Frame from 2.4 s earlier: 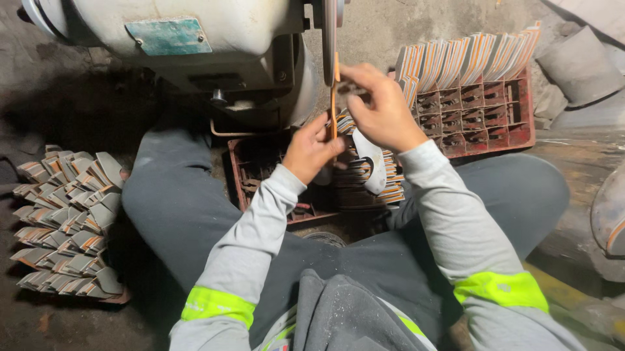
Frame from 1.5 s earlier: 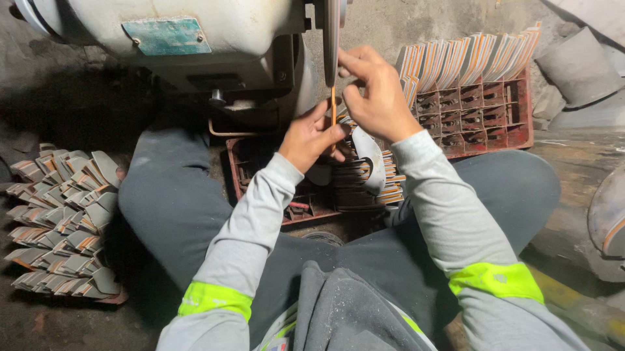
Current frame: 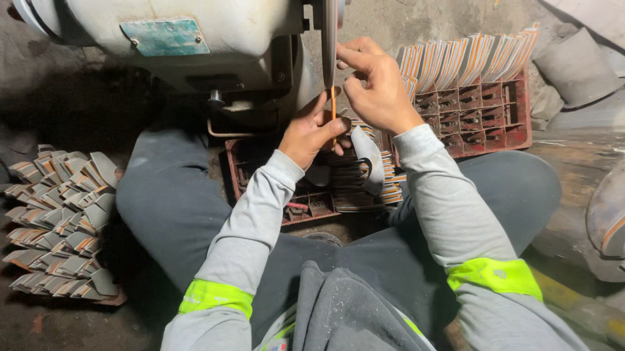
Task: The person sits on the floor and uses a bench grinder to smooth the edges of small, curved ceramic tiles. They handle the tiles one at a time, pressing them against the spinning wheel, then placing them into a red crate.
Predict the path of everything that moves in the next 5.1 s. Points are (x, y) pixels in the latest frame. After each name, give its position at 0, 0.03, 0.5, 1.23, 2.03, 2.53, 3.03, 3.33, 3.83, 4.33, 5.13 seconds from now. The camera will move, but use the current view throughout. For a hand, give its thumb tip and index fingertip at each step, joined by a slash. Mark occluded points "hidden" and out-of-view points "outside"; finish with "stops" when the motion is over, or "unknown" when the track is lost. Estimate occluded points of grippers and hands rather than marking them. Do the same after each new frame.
orange curved tile: (333, 101) (333, 102) (342, 143) (348, 101) (340, 111) (337, 128) (340, 113) (363, 144) (373, 163) (378, 185) (338, 185)
gray-white curved tile: (316, 174) (316, 174) (316, 174) (316, 174) (316, 174) (316, 174) (316, 174) (316, 174) (305, 158) (307, 158) (336, 154)
left hand: (342, 126)/(337, 92) (341, 127)/(337, 93) (313, 161)/(319, 118) (349, 159)/(339, 122) (345, 157)/(347, 125) (305, 163)/(315, 136) (343, 162)/(345, 132) (351, 200)/(349, 165) (306, 179)/(316, 169) (310, 176)/(312, 171) (333, 176)/(325, 153)
right hand: (354, 80)/(331, 46) (354, 80)/(331, 46) (368, 126)/(350, 119) (353, 116)/(358, 107) (357, 108)/(337, 66) (365, 136)/(352, 109) (357, 113)/(337, 73) (369, 138)/(369, 125) (377, 152)/(379, 145) (361, 158)/(364, 145) (341, 153)/(347, 144)

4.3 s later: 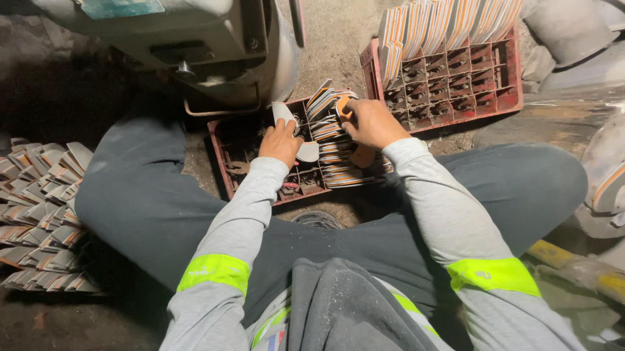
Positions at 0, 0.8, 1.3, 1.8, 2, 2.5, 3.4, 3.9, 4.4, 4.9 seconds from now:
gray-white curved tile: (290, 130) (316, 123) (329, 42) (244, 82) (159, 120) (123, 133) (134, 146) (132, 145) (102, 159) (116, 160)
red-handled pliers: (244, 169) (244, 169) (244, 169) (244, 169) (241, 169) (233, 170) (248, 162) (268, 163) (276, 169) (276, 162)
left hand: (294, 149)/(297, 144) (316, 145)/(305, 120) (325, 128)/(315, 94) (264, 130)/(256, 87) (195, 101)/(210, 75) (93, 104)/(121, 108) (113, 113)/(137, 115) (79, 99)/(126, 103) (153, 121)/(159, 133) (121, 109)/(143, 122)
right hand: (345, 125)/(347, 111) (322, 120)/(328, 109) (338, 54)/(331, 46) (334, 70)/(333, 72) (294, 101)/(291, 106) (257, 178)/(248, 160) (266, 177)/(264, 161) (278, 185)/(288, 178) (292, 190)/(285, 180) (280, 186)/(289, 182)

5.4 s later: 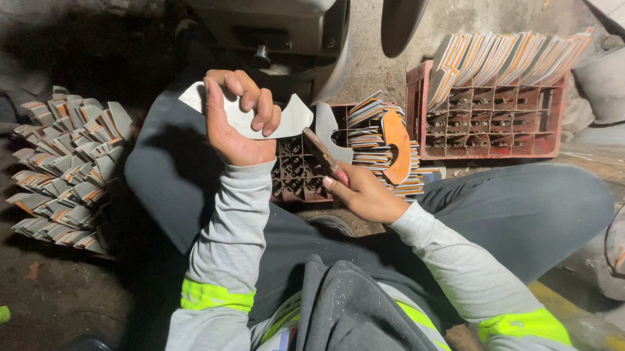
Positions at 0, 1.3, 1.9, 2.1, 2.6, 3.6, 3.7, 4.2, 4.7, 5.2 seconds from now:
gray-white curved tile: (248, 120) (405, 76) (397, 47) (398, 59) (402, 94) (404, 79) (398, 57) (398, 24) (396, 70) (406, 84)
red-handled pliers: (328, 159) (332, 186) stops
left hand: (205, 79)/(237, 93) (397, 131)/(394, 103) (393, 97)/(396, 79) (395, 118)/(396, 99) (369, 134)/(368, 92) (393, 137)/(393, 106) (395, 119)/(394, 100) (404, 70)/(398, 72) (393, 135)/(394, 119) (388, 137)/(380, 96)
right hand: (324, 182)/(335, 184) (431, 63)/(422, 43) (419, 48)/(413, 1) (420, 74)/(413, 20) (431, 101)/(419, 75) (420, 88)/(415, 48) (420, 71)/(410, 24) (414, 28)/outside (416, 81)/(406, 32) (426, 94)/(416, 58)

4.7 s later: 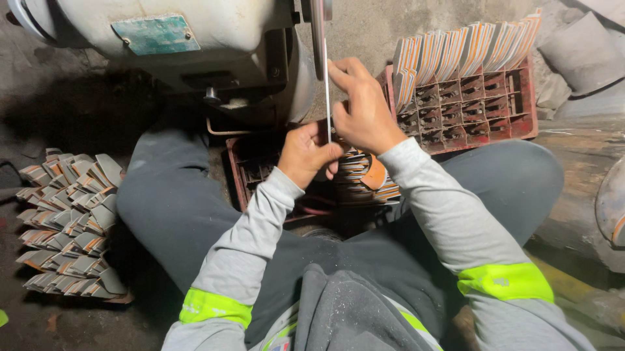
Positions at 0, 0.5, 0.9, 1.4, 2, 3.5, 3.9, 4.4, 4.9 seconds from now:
gray-white curved tile: (327, 93) (341, 103) (325, 52) (327, 80) (325, 121) (334, 86) (325, 73) (328, 127) (342, 118)
left hand: (341, 151)/(341, 136) (339, 154)/(323, 116) (337, 91)/(336, 93) (339, 137)/(340, 122) (307, 138)/(323, 131) (341, 133)/(341, 111) (334, 116)/(339, 97) (311, 157)/(306, 121) (347, 175)/(334, 150)
right hand: (345, 101)/(323, 60) (358, 111)/(341, 79) (341, 51)/(323, 13) (347, 94)/(327, 49) (344, 141)/(333, 136) (348, 83)/(336, 57) (346, 74)/(324, 31) (364, 131)/(337, 103) (348, 145)/(345, 121)

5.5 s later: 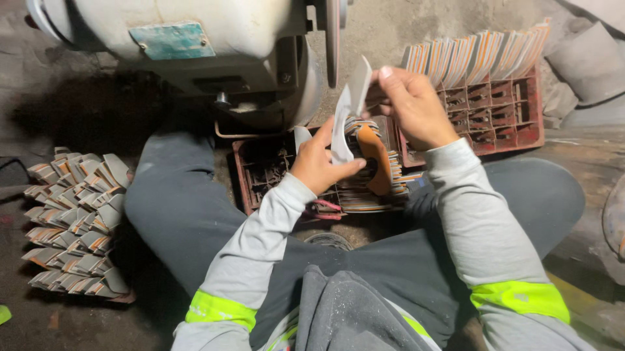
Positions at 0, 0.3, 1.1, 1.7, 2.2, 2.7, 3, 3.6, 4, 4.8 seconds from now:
gray-white curved tile: (349, 109) (335, 83) (340, 119) (334, 68) (336, 127) (337, 108) (335, 92) (332, 138) (319, 152) (318, 161)
left hand: (362, 166)/(339, 114) (354, 112)/(345, 83) (345, 171)/(316, 120) (355, 107)/(354, 81) (327, 176)/(310, 121) (355, 171)/(338, 113) (355, 146)/(348, 97) (313, 176)/(317, 122) (310, 160)/(313, 146) (307, 160)/(303, 145)
right hand: (382, 76)/(362, 86) (356, 66)/(334, 35) (372, 124)/(360, 121) (352, 53)/(329, 31) (373, 130)/(357, 121) (353, 104)/(341, 79) (354, 79)/(335, 51) (356, 126)/(354, 116) (334, 155)/(345, 159) (329, 168)/(325, 159)

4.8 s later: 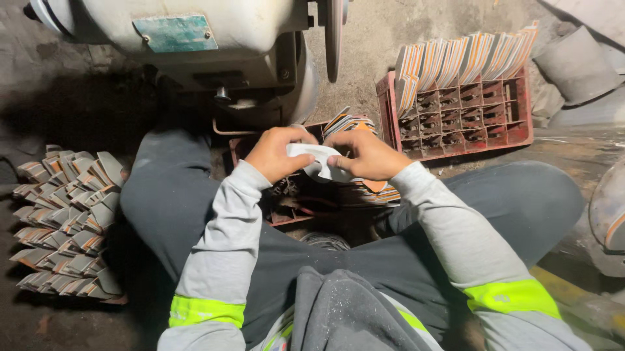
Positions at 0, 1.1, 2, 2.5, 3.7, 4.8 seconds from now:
gray-white curved tile: (318, 156) (339, 61) (342, 155) (369, 140) (338, 103) (339, 107)
left hand: (308, 154)/(303, 140) (343, 91)/(349, 90) (339, 165)/(338, 172) (361, 178)/(358, 153) (340, 114)/(353, 113) (339, 124)/(350, 116)
right hand: (330, 162)/(326, 154) (357, 67)/(340, 26) (365, 161)/(351, 148) (371, 124)/(365, 123) (347, 74)/(338, 50) (357, 84)/(338, 53)

